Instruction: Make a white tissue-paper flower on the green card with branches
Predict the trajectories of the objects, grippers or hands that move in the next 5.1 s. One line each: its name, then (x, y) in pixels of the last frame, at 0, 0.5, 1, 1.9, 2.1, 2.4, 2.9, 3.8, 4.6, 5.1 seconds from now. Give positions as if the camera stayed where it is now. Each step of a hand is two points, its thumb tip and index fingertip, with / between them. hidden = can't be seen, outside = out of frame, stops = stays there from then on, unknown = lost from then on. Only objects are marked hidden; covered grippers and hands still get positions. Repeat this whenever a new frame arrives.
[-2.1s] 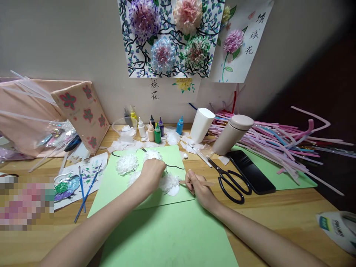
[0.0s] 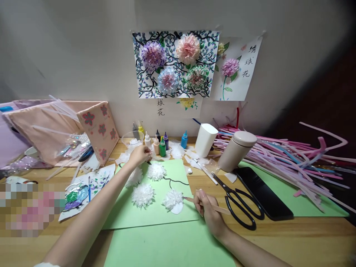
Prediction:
wooden craft stick: (206, 205) (206, 205) (207, 204) (205, 210) (205, 213) (204, 214) (203, 213) (198, 209) (195, 203) (202, 209)
white tissue paper piece: hidden hidden (147, 151) (184, 196) (182, 198) (180, 206) (176, 204) hidden hidden hidden
left hand: (151, 153)/(150, 155) (150, 149)/(147, 150) (144, 156)/(147, 148) (184, 207)/(187, 192) (180, 202)/(184, 190) (177, 203)/(177, 204) (170, 199)/(174, 202) (158, 189)/(160, 194) (157, 189)/(160, 194) (150, 170)/(153, 172)
right hand: (200, 189)/(200, 211) (199, 189)/(200, 211) (199, 189)/(200, 211) (185, 201)/(193, 203) (185, 201)/(192, 204) (185, 202)/(192, 207) (196, 200)/(195, 221) (186, 195)/(191, 214) (185, 191)/(190, 209) (193, 195)/(196, 214)

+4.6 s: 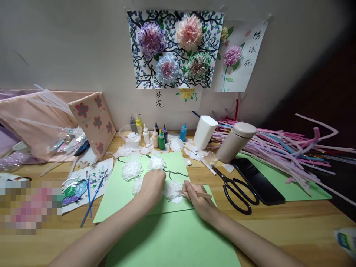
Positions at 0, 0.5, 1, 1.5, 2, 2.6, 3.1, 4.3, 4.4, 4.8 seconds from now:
wooden craft stick: (196, 194) (202, 199) (205, 202) (203, 201) (197, 200) (197, 199) (198, 203) (205, 202) stops
left hand: (157, 182)/(161, 187) (150, 163)/(153, 166) (152, 173)/(155, 173) (158, 181)/(161, 183) (158, 181)/(161, 184) (157, 181)/(161, 185) (157, 181)/(160, 185) (133, 153)/(130, 155) (134, 158)/(131, 159) (134, 159)/(132, 158)
right hand: (186, 182)/(191, 199) (194, 186)/(197, 204) (197, 188)/(199, 207) (195, 188)/(196, 207) (187, 190)/(190, 207) (188, 187)/(190, 204) (189, 192)/(192, 209) (197, 189)/(196, 206) stops

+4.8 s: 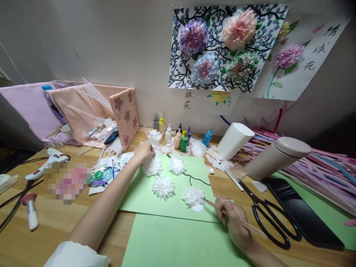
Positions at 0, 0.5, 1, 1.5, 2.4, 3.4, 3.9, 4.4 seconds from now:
wooden craft stick: (233, 217) (233, 216) (223, 208) (241, 202) (234, 210) (232, 206) stops
white tissue paper piece: hidden (154, 146) (179, 158) (209, 207) (202, 199) hidden hidden hidden
left hand: (155, 155)/(153, 154) (155, 146)/(150, 146) (181, 160)/(175, 163) (209, 204)/(209, 207) (202, 187)/(200, 188) (178, 185)/(182, 189) stops
right hand: (225, 201)/(221, 220) (223, 201)/(220, 220) (214, 194)/(208, 193) (233, 189)/(221, 189) (231, 194)/(224, 215) (228, 191)/(222, 211) (227, 190)/(222, 211) (225, 190)/(221, 211)

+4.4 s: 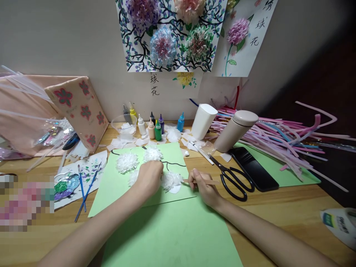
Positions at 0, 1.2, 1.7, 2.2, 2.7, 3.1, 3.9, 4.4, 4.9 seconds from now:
wooden craft stick: (200, 182) (199, 182) (200, 184) (206, 183) (205, 183) (204, 183) (204, 177) (203, 174) (202, 174)
white tissue paper piece: hidden hidden hidden hidden hidden hidden (150, 141) (183, 170) (183, 170)
left hand: (155, 175)/(158, 178) (156, 174)/(158, 178) (154, 174)/(159, 177) (143, 144)/(143, 140) (141, 142)/(143, 143) (138, 137)/(138, 138) (151, 144)/(149, 142) (181, 172)/(179, 165) (169, 151)/(171, 145)
right hand: (194, 169)/(194, 189) (192, 170)/(195, 190) (195, 171)/(196, 190) (200, 171)/(199, 190) (200, 171)/(199, 191) (200, 170)/(197, 190) (195, 169)/(192, 177) (187, 172)/(194, 172) (188, 172)/(196, 174)

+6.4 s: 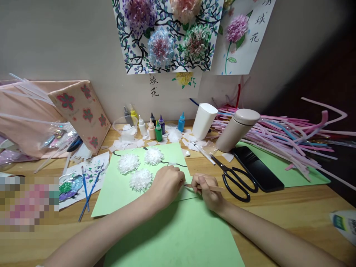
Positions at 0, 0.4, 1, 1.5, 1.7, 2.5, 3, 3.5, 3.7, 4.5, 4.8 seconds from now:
wooden craft stick: (204, 187) (202, 185) (201, 183) (202, 191) (202, 188) (201, 186) (201, 186) (210, 187) (211, 188) (200, 170) (202, 179)
white tissue paper piece: hidden hidden hidden hidden hidden hidden hidden (172, 164) (172, 166) (178, 168) (183, 175)
left hand: (179, 181)/(181, 186) (160, 170)/(163, 174) (156, 175)/(161, 177) (157, 175)/(162, 177) (157, 175)/(162, 177) (157, 175)/(162, 176) (156, 176)/(162, 176) (170, 162)/(172, 164) (171, 164)/(172, 167) (176, 163)/(175, 165) (180, 174)/(181, 176)
right hand: (199, 175)/(198, 195) (196, 174)/(194, 191) (193, 172)/(192, 190) (196, 181)/(196, 198) (194, 178)/(194, 195) (195, 174)/(195, 192) (195, 175)/(195, 193) (204, 174)/(201, 193) (206, 174)/(203, 194) (188, 168)/(182, 166) (187, 175)/(190, 174)

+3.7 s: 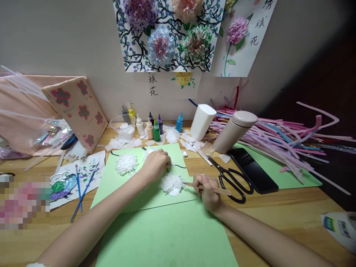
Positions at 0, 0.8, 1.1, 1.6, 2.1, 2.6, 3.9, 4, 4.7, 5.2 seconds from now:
wooden craft stick: (207, 188) (196, 171) (199, 180) (199, 180) (202, 199) (195, 192) (195, 186) (194, 186) (199, 191) (196, 192)
white tissue paper piece: (169, 166) (175, 168) (180, 175) (177, 180) (175, 184) (167, 179) hidden hidden hidden hidden
left hand: (168, 164)/(169, 167) (173, 163)/(173, 165) (177, 174)/(178, 176) (174, 173)/(175, 176) (169, 178)/(174, 182) (160, 170)/(162, 172) (151, 176)/(156, 178) stops
right hand: (202, 175)/(199, 195) (185, 169)/(179, 166) (183, 176)/(187, 174) (186, 177)/(188, 178) (197, 191)/(190, 200) (187, 183)/(186, 194) (186, 177)/(186, 192) (186, 176)/(186, 191) (193, 180)/(190, 195) (189, 183)/(187, 198)

